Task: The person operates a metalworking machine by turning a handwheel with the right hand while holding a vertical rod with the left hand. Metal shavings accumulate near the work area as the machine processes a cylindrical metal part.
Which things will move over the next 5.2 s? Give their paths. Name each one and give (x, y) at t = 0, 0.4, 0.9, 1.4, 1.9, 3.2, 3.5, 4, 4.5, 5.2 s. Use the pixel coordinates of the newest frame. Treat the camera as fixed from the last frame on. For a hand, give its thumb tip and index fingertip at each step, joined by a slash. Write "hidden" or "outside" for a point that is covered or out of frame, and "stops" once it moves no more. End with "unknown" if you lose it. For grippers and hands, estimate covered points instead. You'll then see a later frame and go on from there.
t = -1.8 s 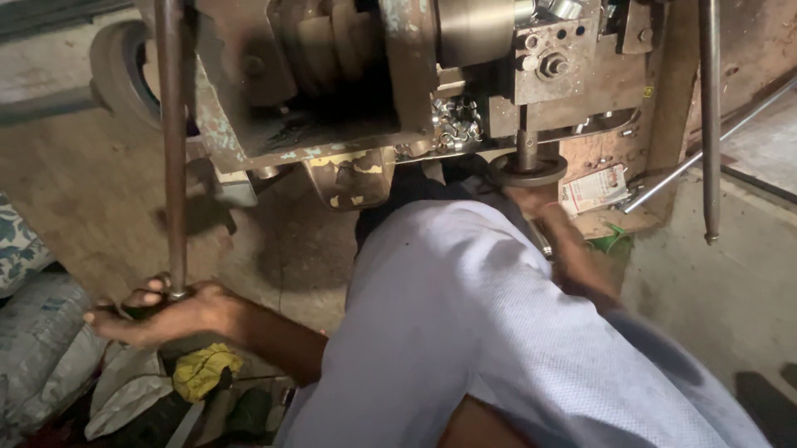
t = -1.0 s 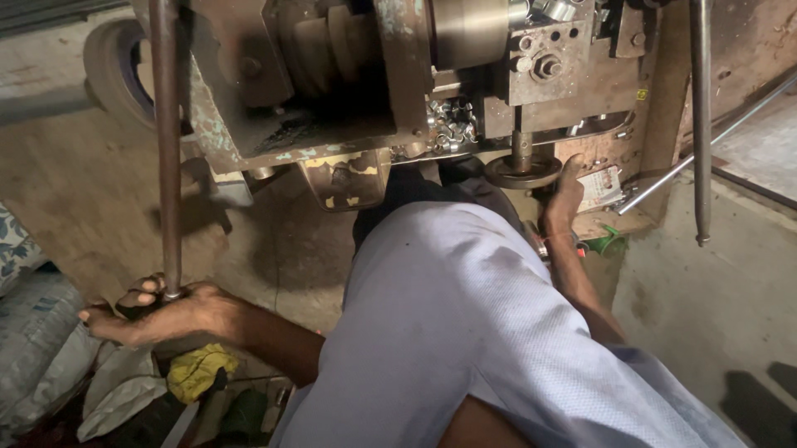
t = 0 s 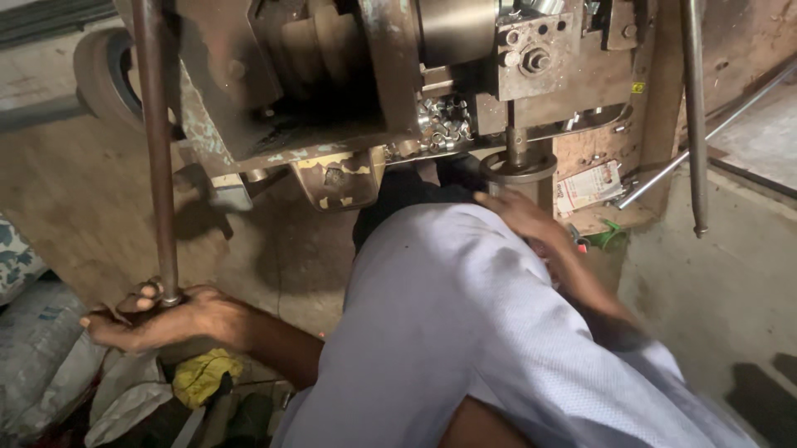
right hand: (491, 196)/(494, 193) (485, 184)/(480, 179) (519, 175)/(508, 194) (576, 148)/(540, 174) (531, 177)/(525, 187) (569, 158)/(536, 178) (578, 150)/(543, 177) (515, 167)/(509, 178) (511, 173)/(505, 168) (537, 170)/(512, 178)

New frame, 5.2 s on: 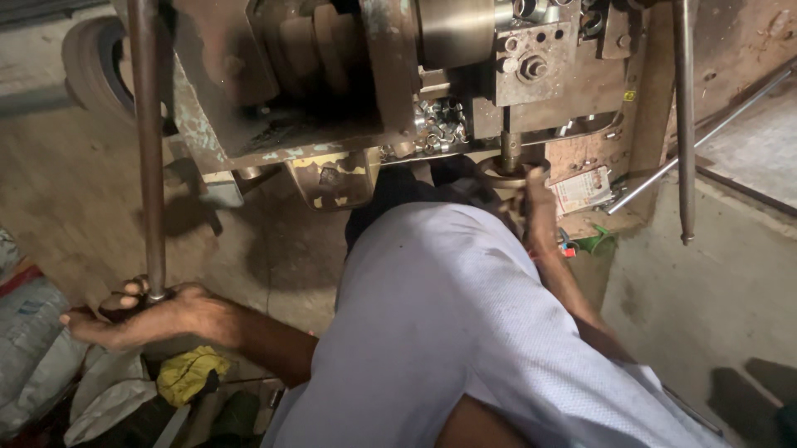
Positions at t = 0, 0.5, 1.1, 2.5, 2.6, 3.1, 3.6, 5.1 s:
left hand: (74, 330)/(99, 299) (76, 337)/(81, 302) (75, 329)/(83, 293) (84, 333)/(93, 294) (73, 330)/(98, 301) (77, 327)/(81, 296) (84, 320)/(82, 293) (78, 331)/(86, 291)
right hand: (531, 172)/(506, 180) (566, 156)/(535, 180) (499, 196)/(499, 197) (574, 157)/(540, 179) (573, 156)/(539, 178) (573, 153)/(542, 178) (479, 183)/(484, 183) (564, 161)/(531, 178)

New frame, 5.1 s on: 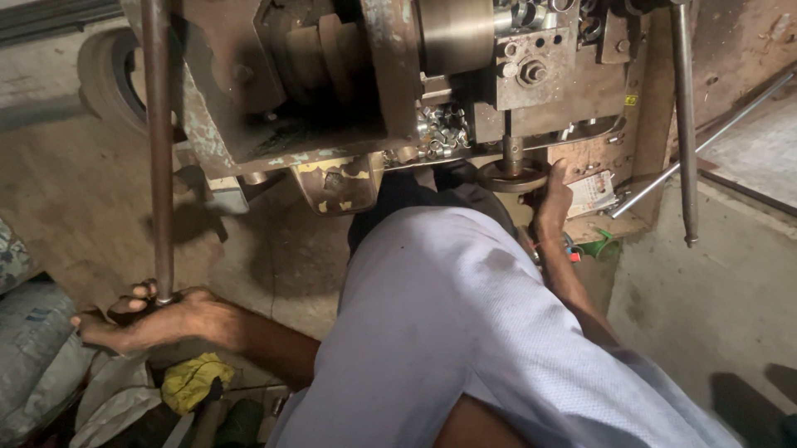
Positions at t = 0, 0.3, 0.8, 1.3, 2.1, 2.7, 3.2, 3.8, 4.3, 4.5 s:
left hand: (85, 338)/(92, 298) (142, 321)/(85, 309) (84, 335)/(98, 302) (95, 334)/(113, 305) (82, 342)/(98, 304) (84, 330)/(91, 302) (77, 340)/(101, 302) (83, 335)/(100, 302) (85, 336)/(86, 304) (88, 334)/(97, 301)
right hand: (563, 166)/(531, 183) (575, 158)/(536, 177) (470, 183)/(478, 185) (496, 185)/(486, 176) (529, 175)/(519, 200) (571, 162)/(535, 181) (530, 195)/(522, 208) (483, 197)/(490, 185) (532, 172)/(514, 182) (573, 163)/(535, 176)

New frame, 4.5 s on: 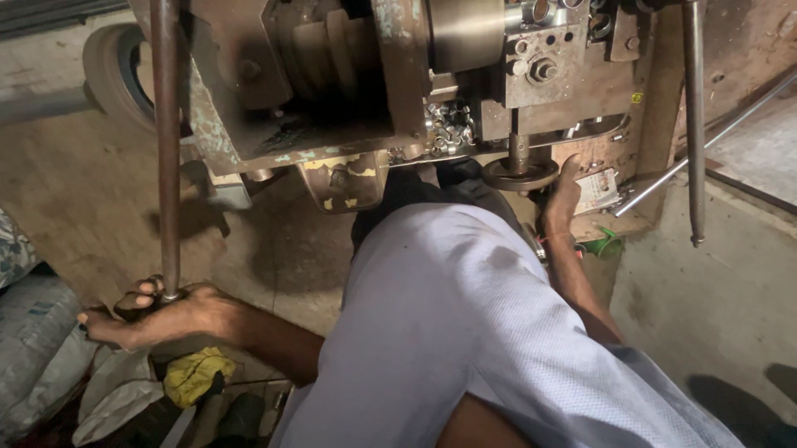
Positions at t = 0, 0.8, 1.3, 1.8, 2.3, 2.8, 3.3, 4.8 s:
left hand: (92, 329)/(101, 296) (81, 328)/(109, 306) (97, 325)/(121, 304) (83, 332)/(95, 297) (88, 331)/(100, 298) (87, 332)/(108, 300) (90, 322)/(115, 309) (89, 332)/(110, 300)
right hand: (579, 160)/(540, 173) (515, 175)/(513, 181) (510, 177)/(501, 169) (502, 185)/(499, 175) (577, 160)/(541, 169) (492, 187)/(495, 188) (491, 192)/(484, 184) (576, 159)/(540, 173)

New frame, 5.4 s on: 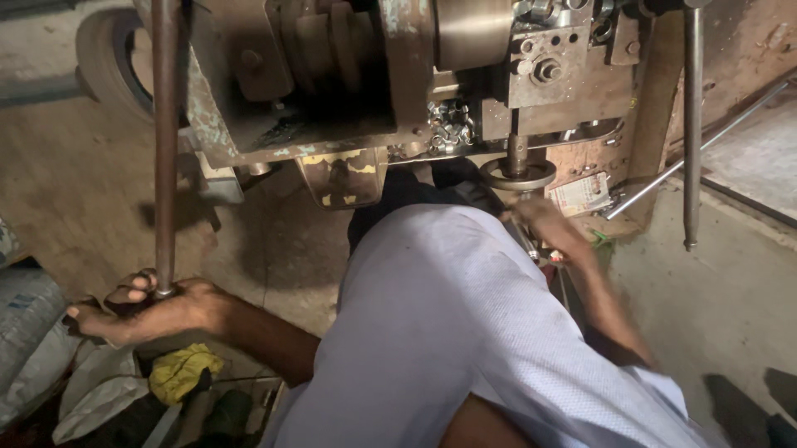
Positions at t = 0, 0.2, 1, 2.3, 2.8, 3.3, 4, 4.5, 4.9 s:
long steel lever rod: (166, 147) (174, 148) (167, 140) (161, 150) (164, 144) (163, 141) (166, 140) (159, 135) (191, 129)
left hand: (80, 321)/(90, 292) (89, 318)/(96, 299) (80, 338)/(90, 293) (102, 322)/(99, 302) (72, 324)/(91, 294) (77, 321)/(92, 289) (79, 323)/(97, 284) (80, 316)/(90, 285) (130, 298)/(122, 271)
right hand: (513, 202)/(510, 206) (499, 189)/(489, 178) (532, 182)/(513, 205) (484, 188)/(486, 187) (527, 191)/(522, 185) (569, 167)/(534, 179) (511, 184)/(498, 193) (486, 195)/(486, 198) (488, 200)/(486, 184)

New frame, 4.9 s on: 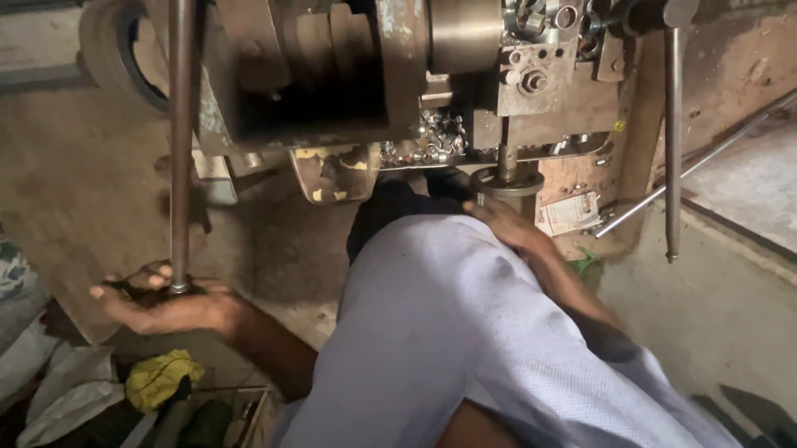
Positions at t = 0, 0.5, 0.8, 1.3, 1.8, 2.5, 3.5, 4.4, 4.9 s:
long steel lever rod: (181, 139) (205, 124) (209, 123) (217, 137) (221, 142) (227, 153) (207, 162) (212, 167) (218, 176)
round metal handwheel: (507, 180) (486, 184) (473, 235) stops
left hand: (113, 307)/(106, 281) (213, 224)/(207, 208) (213, 214)/(209, 194) (217, 211)/(215, 196) (224, 219)/(220, 209) (232, 231)/(227, 217) (226, 246)/(221, 234) (226, 240)/(224, 221) (234, 238)/(230, 224)
right hand: (476, 209)/(473, 194) (519, 194)/(538, 189) (525, 80)/(556, 9) (515, 55)/outside (503, 37)/outside (500, 26)/(487, 2) outside outside outside

